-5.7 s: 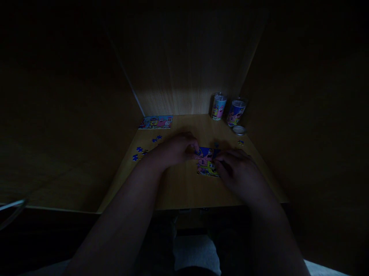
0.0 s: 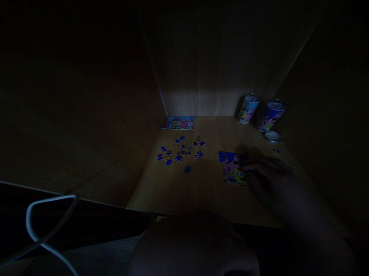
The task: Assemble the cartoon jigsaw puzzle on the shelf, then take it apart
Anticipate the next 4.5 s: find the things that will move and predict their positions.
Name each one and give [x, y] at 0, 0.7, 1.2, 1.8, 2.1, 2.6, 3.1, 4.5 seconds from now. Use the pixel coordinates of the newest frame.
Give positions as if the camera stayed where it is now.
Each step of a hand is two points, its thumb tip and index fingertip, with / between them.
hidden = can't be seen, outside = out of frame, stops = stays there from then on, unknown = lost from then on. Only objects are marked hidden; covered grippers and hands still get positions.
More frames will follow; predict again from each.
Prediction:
blue and pink jigsaw piece: [187, 152] hidden hidden [211, 167] [205, 168] [214, 167] [215, 166] [221, 162]

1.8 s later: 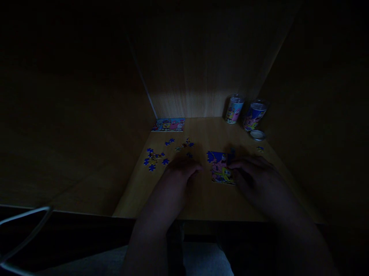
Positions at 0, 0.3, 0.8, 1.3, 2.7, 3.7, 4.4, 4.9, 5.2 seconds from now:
blue and pink jigsaw piece: [200, 168] [195, 170] [203, 168] [205, 167] [210, 163] stops
left hand: [190, 173]/[204, 172] [189, 171]/[194, 170] [198, 173]/[204, 171] [203, 172]/[207, 169] [182, 177]/[189, 179] [189, 186]/[195, 174] [190, 170]/[191, 164] [199, 176]/[207, 174] [197, 174]/[202, 173]

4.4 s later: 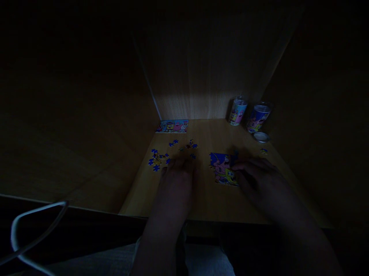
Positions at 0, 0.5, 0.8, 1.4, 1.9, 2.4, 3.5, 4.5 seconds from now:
pink patterned jigsaw piece: hidden [204, 172] [205, 172] [210, 173] [211, 172] [209, 177] [211, 176] [213, 172]
left hand: [193, 171]/[194, 165] [203, 177]/[210, 175] [200, 175]/[206, 174] [207, 176]/[210, 178] [209, 175]/[213, 176] [208, 179]/[209, 181] [207, 180]/[213, 180] [209, 176]/[213, 175]

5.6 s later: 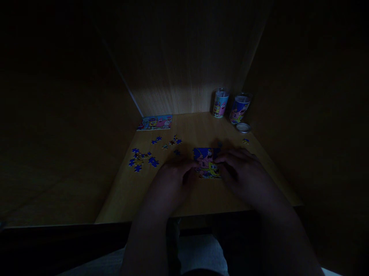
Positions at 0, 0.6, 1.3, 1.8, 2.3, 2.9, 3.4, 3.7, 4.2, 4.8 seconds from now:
left hand: [193, 171]/[203, 170] [196, 173]/[201, 171] [184, 166]/[193, 163] [191, 193]/[206, 185] [221, 253]/[220, 251] [191, 190]/[195, 196] [184, 162]/[183, 152] [189, 164]/[179, 147] [160, 162]/[164, 159] [167, 169]/[173, 169]

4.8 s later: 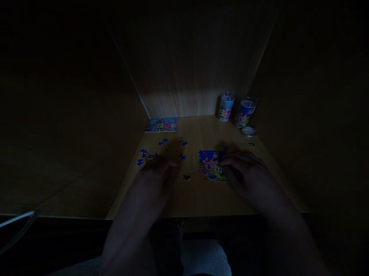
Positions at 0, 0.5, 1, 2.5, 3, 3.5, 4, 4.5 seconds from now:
dark multicolored jigsaw piece: [187, 176] [199, 178] [200, 177] stops
left hand: [174, 170]/[180, 170] [194, 179]/[199, 178] [197, 179]/[198, 178] [202, 181]/[209, 181] [176, 167]/[183, 168] [180, 173]/[187, 172] [199, 175]/[204, 165] [222, 233]/[214, 237]

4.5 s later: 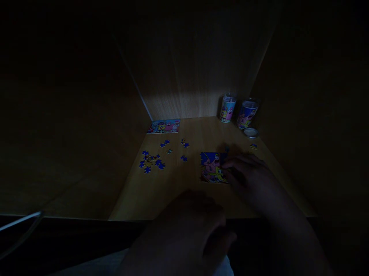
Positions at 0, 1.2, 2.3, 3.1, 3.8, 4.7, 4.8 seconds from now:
left hand: [224, 236]/[216, 240] [150, 166]/[152, 157] [156, 162]/[153, 159] [168, 162]/[166, 151] [161, 164]/[165, 162] [188, 175]/[191, 173] [189, 174]/[190, 175]

